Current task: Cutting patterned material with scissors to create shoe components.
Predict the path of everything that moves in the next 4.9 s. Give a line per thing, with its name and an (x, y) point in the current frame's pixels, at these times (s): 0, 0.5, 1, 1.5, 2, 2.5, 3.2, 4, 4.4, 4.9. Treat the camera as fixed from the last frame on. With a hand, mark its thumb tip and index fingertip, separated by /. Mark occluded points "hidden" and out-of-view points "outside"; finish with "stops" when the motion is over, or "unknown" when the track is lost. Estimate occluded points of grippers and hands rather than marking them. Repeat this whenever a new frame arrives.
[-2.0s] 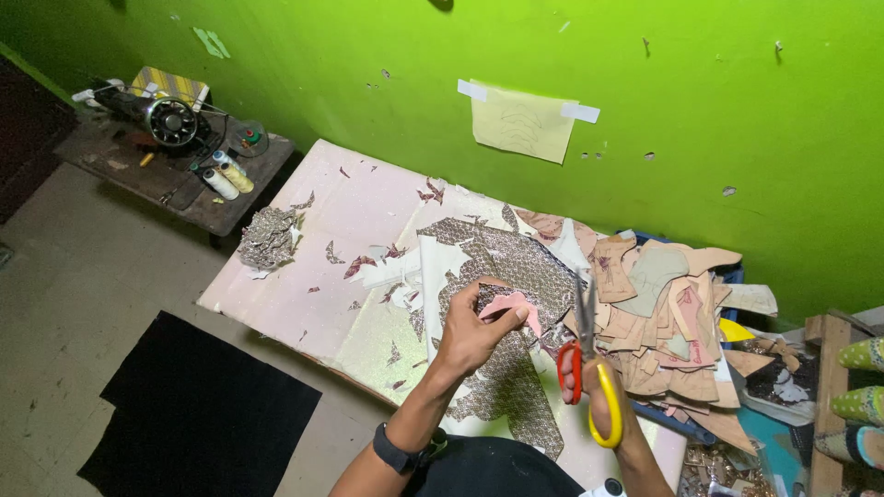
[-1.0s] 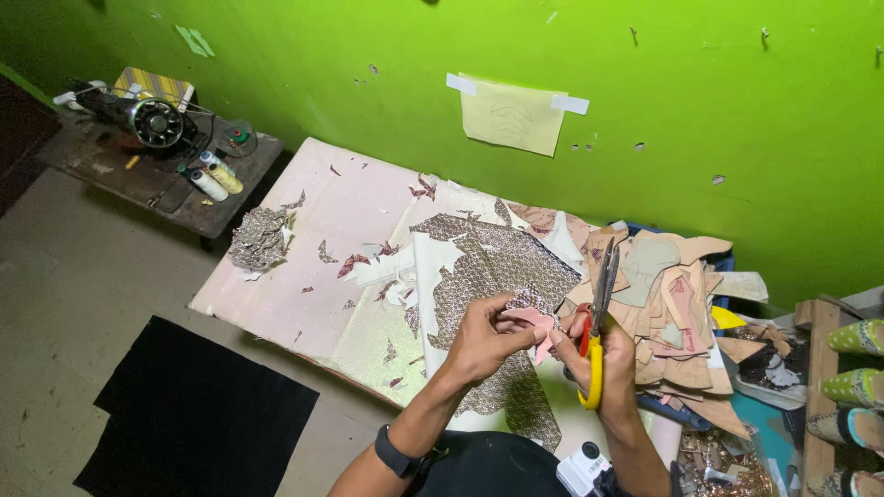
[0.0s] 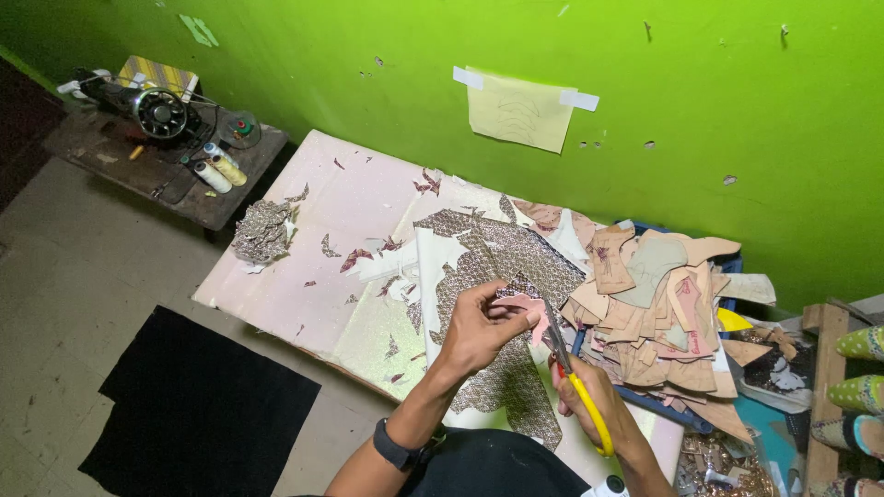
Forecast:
scissors with red and yellow handles: (568, 367) (567, 365) (567, 365) (569, 364) (578, 349) (614, 332) (582, 364) (570, 369) stops
pink template with patterned material piece: (526, 305) (525, 305) (524, 307) (533, 312) (535, 312) (542, 328) (528, 314) (531, 320) stops
left hand: (534, 317)/(525, 313) (533, 316)/(524, 311) (532, 318)/(523, 313) (539, 322)/(529, 315) (540, 321)/(532, 314) (540, 346)/(544, 331) (529, 312)/(531, 306) (532, 321)/(526, 311) stops
right hand: (557, 377)/(559, 388) (558, 380)/(563, 390) (565, 389)/(565, 387) (563, 384)/(551, 371) (563, 361)/(560, 368) (565, 344)/(581, 338) (576, 372)/(567, 372) (575, 385)/(565, 395) (577, 386)/(557, 394) (576, 388)/(570, 398)

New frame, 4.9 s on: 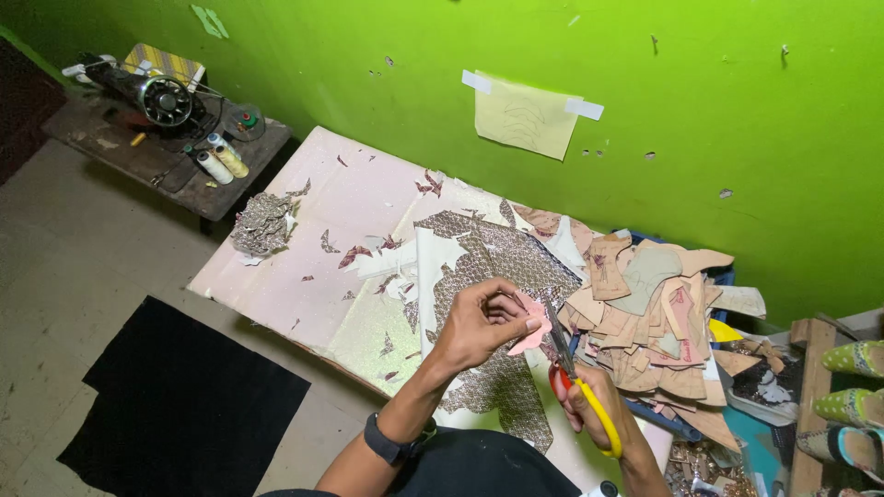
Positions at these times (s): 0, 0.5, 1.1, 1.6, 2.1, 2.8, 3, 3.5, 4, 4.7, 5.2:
scissors with red and yellow handles: (570, 370) (569, 374) (567, 371) (582, 358) (607, 336) (567, 376) (564, 373) (565, 373) (565, 375) (560, 378) (551, 382)
pink template with patterned material piece: (535, 322) (530, 329) (542, 334) (540, 336) (546, 350) (529, 327) (534, 332) (534, 333) (532, 342) (536, 346) (521, 358)
left hand: (534, 321)/(528, 306) (531, 331)/(521, 312) (543, 336)/(538, 320) (541, 336)/(531, 323) (548, 345)/(546, 334) (532, 318)/(526, 307) (537, 325)/(531, 314) (537, 328)/(528, 316) (534, 337)/(527, 323) (538, 342)/(531, 329) (524, 355)/(517, 341)
right hand: (576, 390)/(568, 401) (572, 396)/(575, 398) (570, 393)/(552, 388) (566, 367)/(562, 380) (559, 345)/(578, 342) (558, 381)/(554, 389) (559, 385)/(552, 391) (563, 383)/(557, 396) (559, 389)/(566, 398) (562, 387)/(546, 394) (550, 398)/(546, 409)

